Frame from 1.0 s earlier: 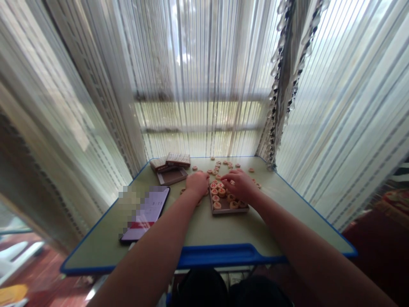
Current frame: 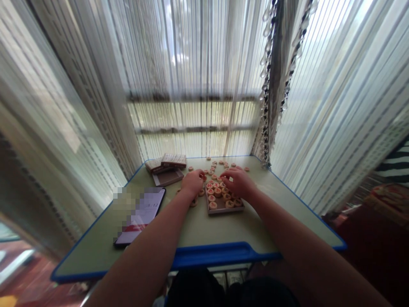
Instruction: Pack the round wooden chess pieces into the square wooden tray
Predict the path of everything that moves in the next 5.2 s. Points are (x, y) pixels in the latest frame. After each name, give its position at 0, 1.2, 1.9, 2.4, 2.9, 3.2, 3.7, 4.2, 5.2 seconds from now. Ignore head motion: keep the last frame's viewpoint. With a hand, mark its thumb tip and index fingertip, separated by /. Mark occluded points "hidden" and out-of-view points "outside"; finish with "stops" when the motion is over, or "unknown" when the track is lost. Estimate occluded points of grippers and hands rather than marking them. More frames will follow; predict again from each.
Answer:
round wooden chess piece: (217, 190) (218, 192) (220, 202) (220, 203) stops
left hand: (204, 178)/(205, 176) (211, 169)/(212, 170) (209, 176)/(208, 178) (212, 180)/(211, 181) (212, 181)/(212, 181) (211, 181)/(211, 181) (210, 177)/(212, 180) (212, 175)/(214, 178) (203, 178)/(203, 178)
right hand: (223, 178)/(221, 179) (221, 192)/(221, 188) (222, 204)/(221, 201) (221, 205)/(220, 204) (222, 202)/(220, 204) (224, 200)/(221, 205) (224, 194)/(218, 197) (227, 182)/(219, 177) (228, 181)/(220, 171)

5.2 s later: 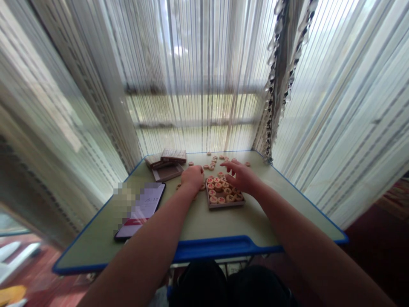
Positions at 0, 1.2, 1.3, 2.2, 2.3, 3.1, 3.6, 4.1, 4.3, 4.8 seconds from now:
round wooden chess piece: (202, 172) (218, 166) (223, 168) (221, 167) (221, 168) (219, 172) (218, 191) (219, 191) stops
left hand: (202, 174)/(202, 173) (222, 171)/(220, 165) (222, 171)/(221, 166) (223, 170)/(221, 168) (223, 170)/(222, 168) (220, 166)/(218, 169) (210, 157)/(210, 164) (210, 157)/(211, 164) (211, 158)/(211, 165) (208, 162)/(211, 165)
right hand: (228, 175)/(220, 166) (223, 171)/(220, 168) (224, 170)/(222, 168) (221, 170)/(222, 171) (221, 170)/(221, 171) (222, 176)/(223, 173) (220, 195)/(219, 191) (221, 196)/(220, 196) (222, 195)/(219, 196) (221, 189)/(218, 191)

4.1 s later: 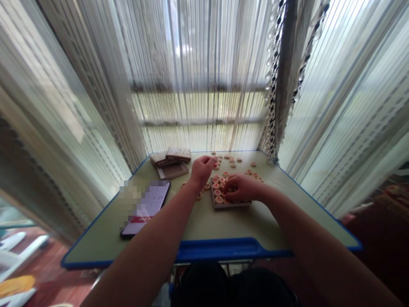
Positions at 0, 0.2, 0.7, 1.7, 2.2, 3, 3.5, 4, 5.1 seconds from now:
round wooden chess piece: hidden hidden hidden hidden hidden hidden hidden (246, 175) (229, 173)
right hand: (227, 197)/(225, 197) (228, 196)/(225, 196) (227, 189)/(224, 192) (249, 171)/(251, 170) (250, 171)/(250, 171) (247, 173)/(244, 174) (248, 171)/(248, 173) (246, 176)/(247, 178) (229, 172)/(231, 173)

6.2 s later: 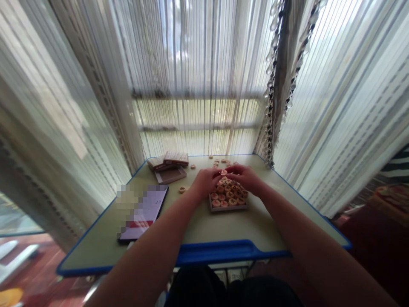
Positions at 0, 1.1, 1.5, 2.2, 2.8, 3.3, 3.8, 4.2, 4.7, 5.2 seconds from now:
round wooden chess piece: (224, 172) (222, 181) (222, 193) (222, 197) (221, 197) (221, 197) (222, 197) (222, 197) (222, 197) hidden
round wooden chess piece: hidden hidden hidden hidden hidden hidden hidden hidden (212, 172) (221, 176)
left hand: (224, 176)/(226, 173) (215, 178)/(221, 176) (213, 177)/(217, 176) (215, 177)/(218, 178) (215, 177)/(218, 178) (194, 169)/(199, 168) (204, 181)/(199, 179) (205, 185)/(201, 185) (212, 176)/(212, 170) (221, 180)/(223, 174)
right hand: (226, 176)/(224, 172) (224, 184)/(225, 180) (224, 197)/(222, 192) (225, 200)/(224, 195) (224, 198)/(224, 195) (223, 197)/(221, 193) (234, 175)/(231, 175) (233, 177)/(231, 178) (230, 178)/(229, 177) (224, 183)/(222, 178)

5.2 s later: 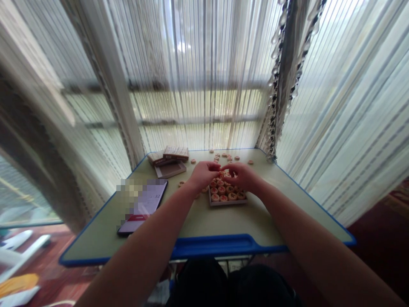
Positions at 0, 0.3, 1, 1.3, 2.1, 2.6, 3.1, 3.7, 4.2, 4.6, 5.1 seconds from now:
round wooden chess piece: (221, 171) (223, 171) (224, 173) (225, 183) (225, 189) (231, 192) stops
left hand: (220, 175)/(223, 169) (222, 172)/(224, 167) (223, 169)/(221, 173) (207, 164)/(207, 171) (210, 164)/(210, 170) (210, 165)/(207, 170) (216, 168)/(210, 173) (213, 168)/(210, 173) (214, 169)/(211, 174) (216, 170)/(212, 175) (213, 167)/(209, 173)
right hand: (224, 178)/(221, 173) (224, 177)/(222, 172) (225, 175)/(225, 172) (225, 187)/(225, 181) (227, 194)/(226, 191) (232, 177)/(232, 177) (233, 171)/(233, 172) (234, 171)/(235, 176) (234, 173)/(234, 176) (234, 175)/(236, 178) (237, 173)/(238, 178)

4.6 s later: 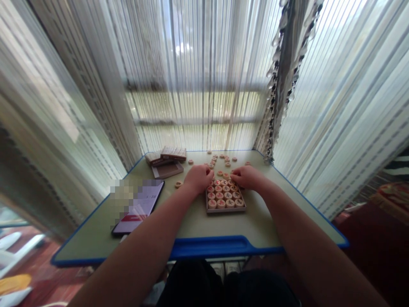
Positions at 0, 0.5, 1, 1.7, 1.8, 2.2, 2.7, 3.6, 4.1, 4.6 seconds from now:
left hand: (213, 171)/(210, 176) (210, 168)/(206, 173) (210, 167)/(206, 173) (211, 165)/(213, 171) (211, 163)/(211, 169) (165, 139)/(172, 144) (140, 148)/(155, 146) (157, 153)/(164, 153) (156, 154)/(156, 150) (149, 154)/(151, 159)
right hand: (231, 176)/(233, 179) (234, 174)/(235, 179) (243, 184)/(235, 177) (239, 173)/(239, 171) (238, 172)/(236, 167) (213, 153)/(207, 151) (166, 151)/(166, 150) (185, 152)/(189, 154) (185, 155)/(191, 153) (180, 153)/(181, 151)

